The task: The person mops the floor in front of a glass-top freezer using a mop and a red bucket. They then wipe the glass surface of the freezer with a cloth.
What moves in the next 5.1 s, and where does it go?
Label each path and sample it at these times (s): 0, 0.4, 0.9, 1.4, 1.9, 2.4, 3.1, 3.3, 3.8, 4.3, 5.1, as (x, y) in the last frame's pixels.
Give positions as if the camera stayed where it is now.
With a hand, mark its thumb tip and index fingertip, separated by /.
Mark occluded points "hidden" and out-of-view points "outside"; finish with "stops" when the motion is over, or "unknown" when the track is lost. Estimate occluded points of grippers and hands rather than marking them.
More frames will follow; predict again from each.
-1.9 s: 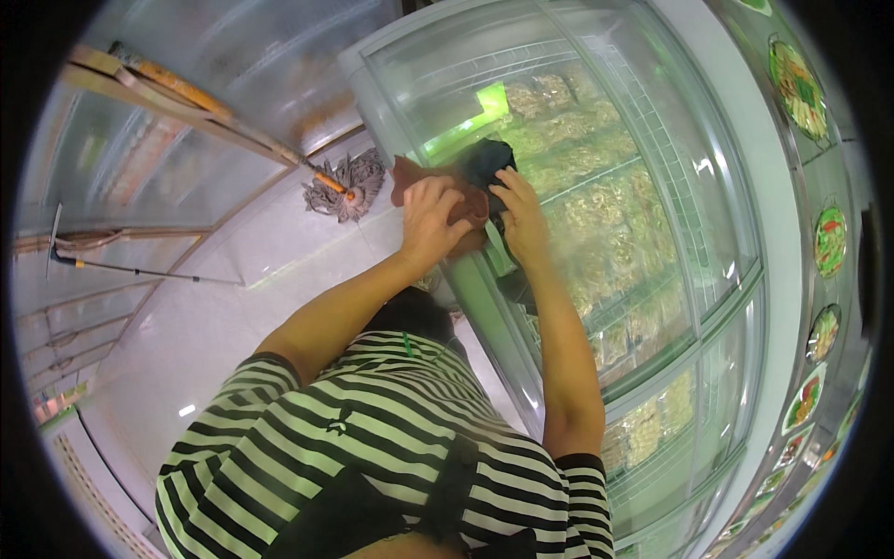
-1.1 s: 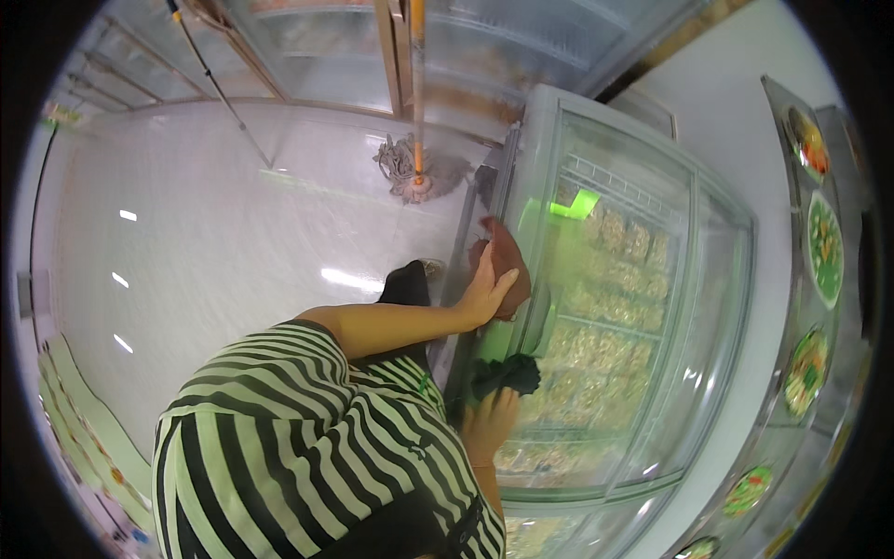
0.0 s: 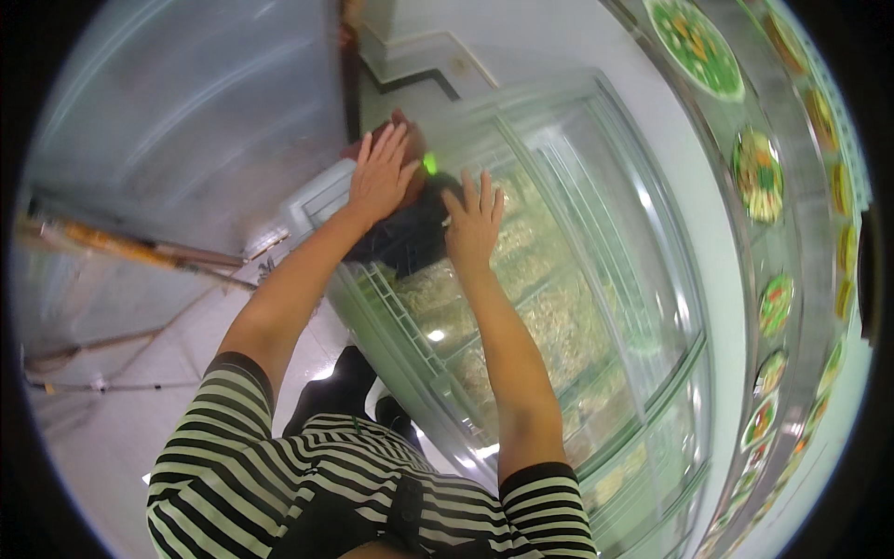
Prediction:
brown cloth: (391, 150) (514, 174) (576, 413) (520, 357) (521, 298) (608, 427) (652, 391) (664, 369) (553, 145) (610, 126) (664, 364)
dark blue cloth: (422, 224) (533, 266) (560, 455) (546, 409) (551, 351) (572, 468) (622, 421) (638, 400) (578, 203) (622, 179) (652, 394)
left hand: (413, 164)/(407, 135) (540, 219)/(536, 179) (553, 456)/(580, 437) (471, 414)/(496, 392) (481, 385)/(499, 354) (487, 380)/(498, 348) (481, 382)/(492, 351) (488, 386)/(496, 354) (493, 401)/(500, 370) (482, 403)/(474, 377) (469, 388)/(492, 361)
right hand: (456, 215)/(449, 192) (559, 288)/(565, 261) (567, 463)/(579, 456) (500, 387)/(519, 363) (529, 324)/(551, 306) (581, 438)/(602, 438) (648, 409)/(660, 400) (647, 370)/(663, 370) (537, 170)/(555, 150) (610, 146)/(620, 136) (653, 384)/(662, 377)

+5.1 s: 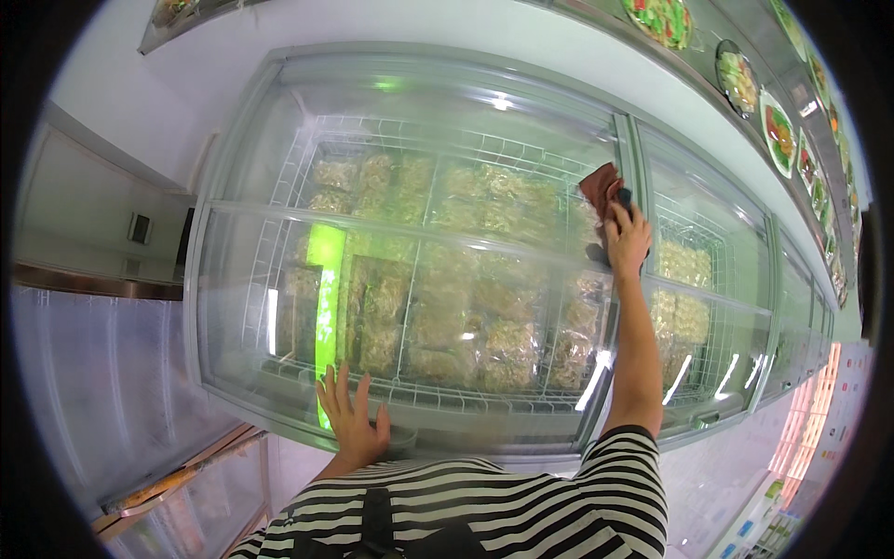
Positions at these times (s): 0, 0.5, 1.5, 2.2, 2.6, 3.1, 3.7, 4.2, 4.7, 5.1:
brown cloth: (602, 190) (392, 319) (680, 349) (623, 412) (669, 415) (674, 425) (721, 396) (724, 379) (677, 416) (656, 326)
dark blue cloth: (619, 231) (446, 346) (697, 379) (655, 429) (688, 425) (694, 423) (734, 406) (740, 387) (707, 379) (694, 305)
left hand: (378, 408)/(366, 377) (371, 404)/(339, 373) (371, 386)/(353, 367) (422, 420)/(416, 402) (597, 424)/(606, 405) (597, 412)/(605, 396) (593, 419)/(601, 402) (592, 414)/(588, 401) (592, 412)/(583, 412) (608, 407)/(598, 406)
right hand: (609, 220)/(613, 204) (401, 369)/(403, 360) (683, 365)/(697, 360) (630, 433)/(643, 427) (676, 431)/(683, 426) (687, 428)/(692, 423) (726, 406)/(734, 401) (729, 384)/(737, 373) (696, 399)/(693, 393) (663, 319)/(670, 298)

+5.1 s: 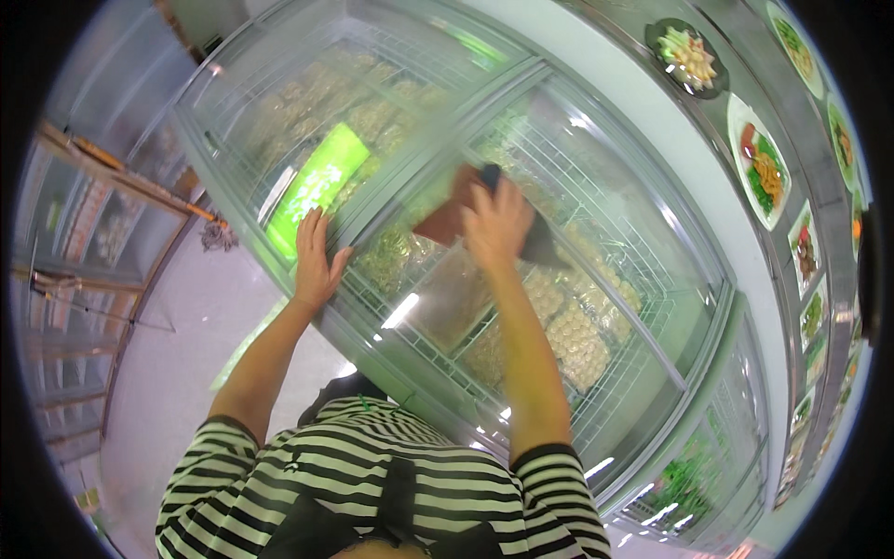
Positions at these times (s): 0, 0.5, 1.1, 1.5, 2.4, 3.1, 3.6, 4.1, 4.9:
brown cloth: (453, 210) (571, 248) (596, 391) (360, 281) (337, 237) (504, 357) (437, 182) (439, 162) (470, 108)
dark blue cloth: (524, 226) (609, 293) (609, 438) (447, 289) (384, 262) (612, 431) (649, 404) (642, 338) (687, 343)
left hand: (347, 247)/(326, 214) (334, 243)/(318, 213) (380, 322)/(371, 285) (399, 339)/(389, 292) (319, 270)/(340, 234) (489, 395)/(525, 371) (424, 184)/(431, 164) (494, 167)/(494, 161) (503, 110)/(501, 84)
right hand: (468, 211)/(481, 184) (585, 287)/(601, 274) (569, 413)/(591, 402) (413, 311)/(421, 278) (356, 284)/(386, 252) (602, 468)/(623, 461) (686, 389)/(691, 391) (619, 292)/(625, 292) (696, 329)/(706, 330)

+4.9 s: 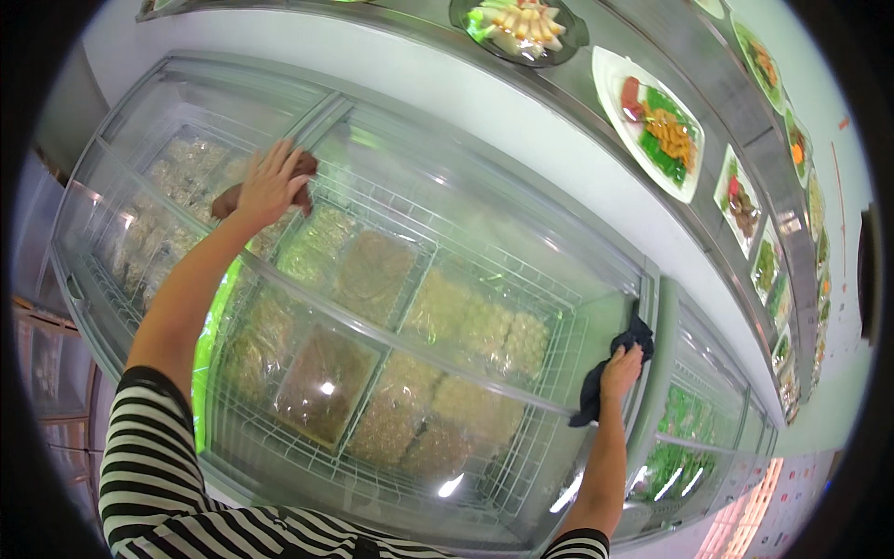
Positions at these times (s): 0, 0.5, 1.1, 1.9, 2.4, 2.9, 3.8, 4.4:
brown cloth: (265, 191) (346, 136) (298, 133) (532, 359) (530, 475) (490, 536) (529, 535) (526, 535)
dark blue cloth: (615, 366) (544, 213) (399, 154) (606, 383) (575, 507) (492, 553) (555, 515) (559, 515)
left hand: (303, 179)/(297, 148) (384, 124)/(364, 100) (350, 128)/(352, 104) (558, 384)/(568, 373) (513, 514)/(533, 513) outside (522, 546)/(546, 543) (521, 551)/(542, 545)
right hand: (621, 347)/(636, 343) (510, 185)/(541, 205) (369, 145)/(383, 122) (584, 398)/(601, 389) (547, 525)/(567, 516) (455, 558)/(474, 554) (557, 517)/(567, 504) (565, 511)/(566, 505)

